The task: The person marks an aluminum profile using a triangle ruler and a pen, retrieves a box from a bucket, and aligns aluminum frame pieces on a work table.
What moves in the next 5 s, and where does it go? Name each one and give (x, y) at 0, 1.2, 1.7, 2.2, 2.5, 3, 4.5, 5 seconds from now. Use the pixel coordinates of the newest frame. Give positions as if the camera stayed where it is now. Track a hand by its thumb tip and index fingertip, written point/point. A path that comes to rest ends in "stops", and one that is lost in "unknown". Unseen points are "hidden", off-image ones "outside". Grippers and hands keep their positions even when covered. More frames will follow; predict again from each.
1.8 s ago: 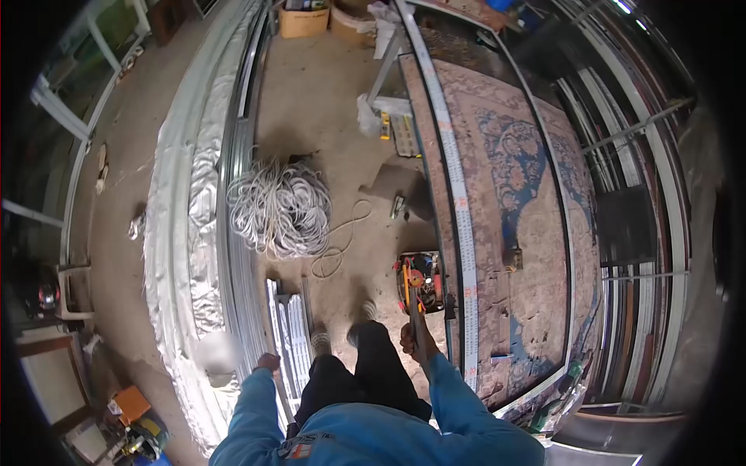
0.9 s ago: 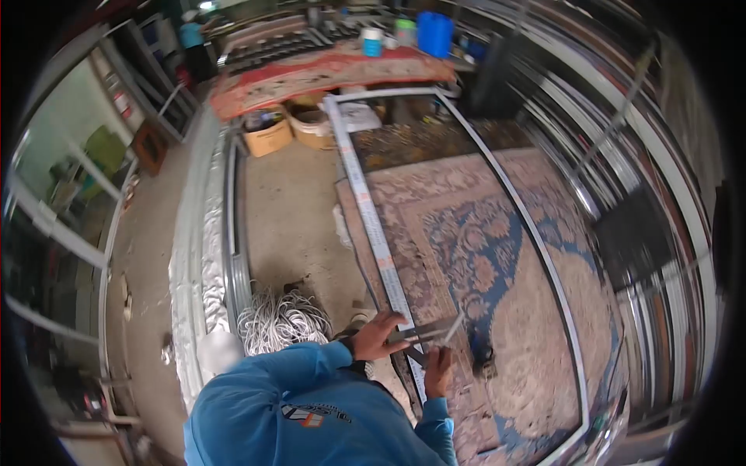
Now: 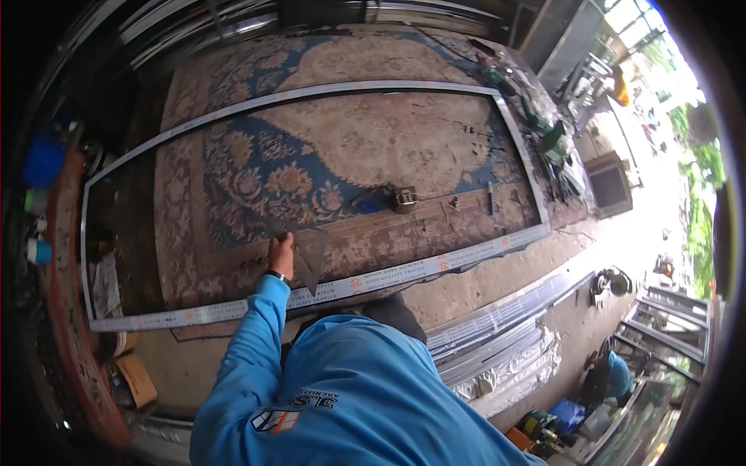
gray metal triangle ruler: (305, 252) (316, 230) (313, 256) (321, 307) (322, 305) (323, 306) (260, 317) (266, 319)
blue pen: (491, 199) (480, 194) (408, 264) (354, 301) (350, 302) (346, 297) (305, 304) (272, 305)
left hand: (286, 231)/(286, 232) (293, 225)/(283, 213) (285, 232)/(289, 225) (301, 286)/(302, 281) (304, 286)/(304, 281) (304, 286)/(305, 282) (240, 297)/(242, 292) (243, 298)/(245, 293)
right hand: (489, 355)/(489, 355) (478, 196)/(473, 188) (424, 256)/(415, 255) (349, 300)/(352, 294) (344, 301)/(349, 295) (337, 295)/(341, 289) (304, 305)/(305, 298) (274, 306)/(275, 298)

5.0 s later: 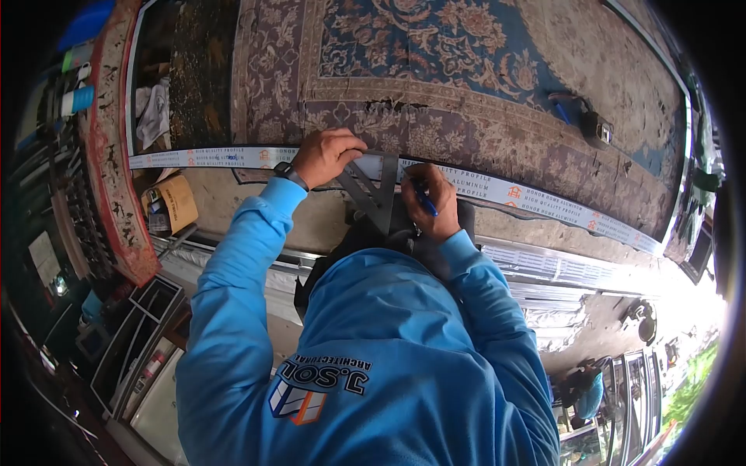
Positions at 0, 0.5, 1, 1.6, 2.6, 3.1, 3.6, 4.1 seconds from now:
gray metal triangle ruler: (377, 188) (378, 186) (377, 187) (377, 185) (441, 22) stops
blue pen: (424, 200) (418, 213) (417, 216) (430, 225) (511, 255) (490, 233) (493, 202) (492, 205)
left hand: (357, 154)/(363, 147) (356, 153)/(362, 147) (355, 153)/(362, 146) (358, 153)/(361, 147) (478, 195)/(489, 174) (484, 157)/(498, 136) (431, 98)/(453, 77) (431, 96)/(453, 74)
right hand: (407, 184)/(413, 174) (403, 199)/(408, 190) (403, 200)/(408, 191) (410, 211)/(416, 198) (509, 239)/(503, 230) (484, 219)/(479, 216) (475, 191)/(473, 194) (472, 192)/(474, 193)

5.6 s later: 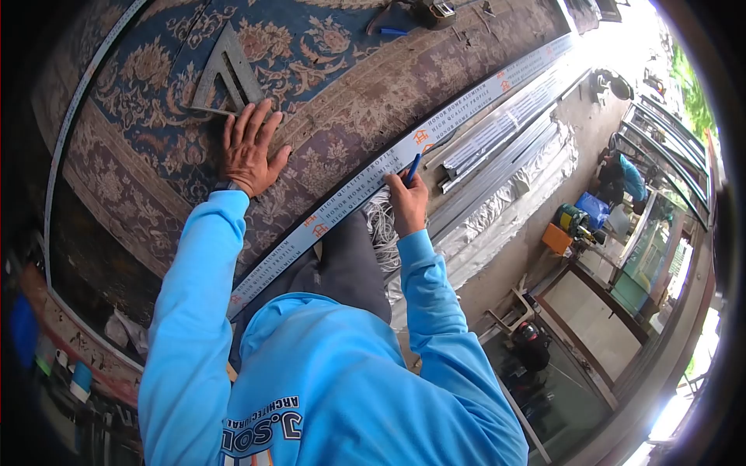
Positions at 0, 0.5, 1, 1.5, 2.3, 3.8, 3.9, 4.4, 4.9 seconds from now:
blue pen: (411, 170) (411, 166) (409, 167) (408, 168) (405, 172) (401, 180) (401, 180) (396, 182) (393, 184)
right hand: (386, 176)/(395, 180) (387, 175)/(397, 177) (385, 178)/(392, 176) (385, 180)/(391, 175) (382, 182)/(392, 175) (374, 190)/(395, 180) (374, 189)/(396, 179) (368, 193)/(390, 182) (367, 195)/(388, 183)

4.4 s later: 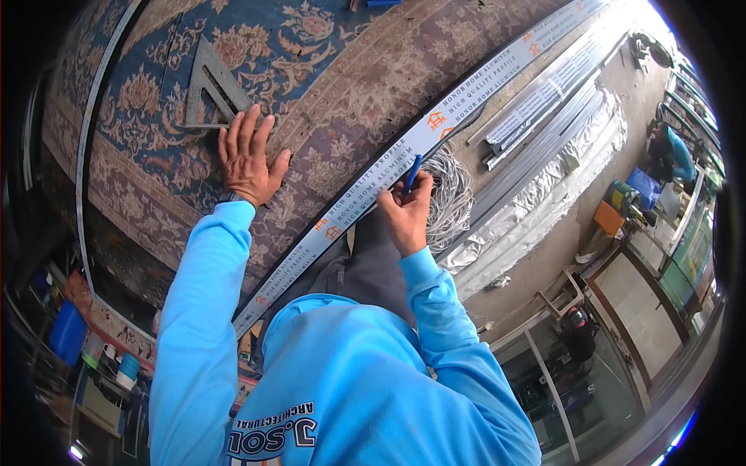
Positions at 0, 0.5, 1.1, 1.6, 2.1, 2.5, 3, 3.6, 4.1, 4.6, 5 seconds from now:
blue pen: (411, 176) (410, 178) (408, 178) (408, 177) (407, 175) (406, 174) (407, 174) (404, 178) (414, 173) (404, 180) (442, 149)
right hand: (380, 191)/(405, 176) (380, 193)/(403, 177) (378, 194)/(401, 177) (379, 193)/(402, 176) (376, 191)/(401, 176) (377, 193)/(401, 176) (377, 191)/(404, 176) (374, 196)/(398, 179) (381, 189)/(407, 172) (372, 200)/(400, 183) (408, 162)/(437, 150)

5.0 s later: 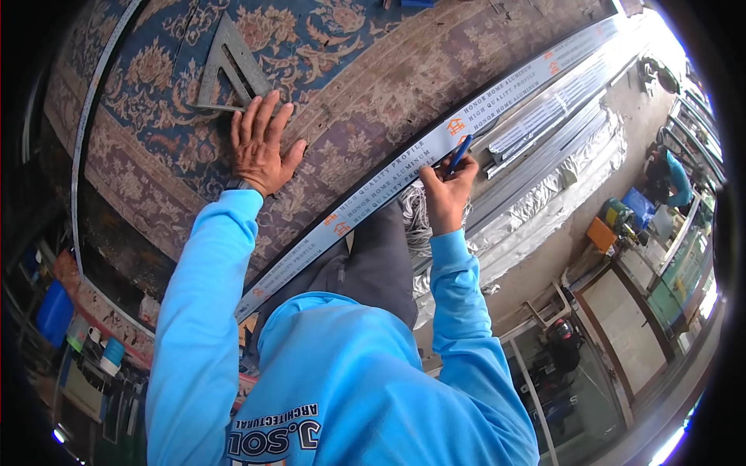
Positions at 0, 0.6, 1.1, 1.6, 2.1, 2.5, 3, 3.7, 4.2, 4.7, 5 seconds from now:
blue pen: (458, 155) (469, 144) (413, 188) (375, 215) (429, 172) (396, 199) (382, 209) (385, 207) (388, 205) (430, 175) (458, 155)
right hand: (424, 164)/(453, 156) (438, 154)/(461, 147) (383, 199)/(406, 189) (343, 225)/(372, 214) (392, 183)/(423, 171) (365, 209)/(389, 197) (352, 223)/(376, 209) (355, 221)/(376, 206) (355, 219)/(380, 205) (398, 186)/(419, 172) (426, 165)/(447, 155)

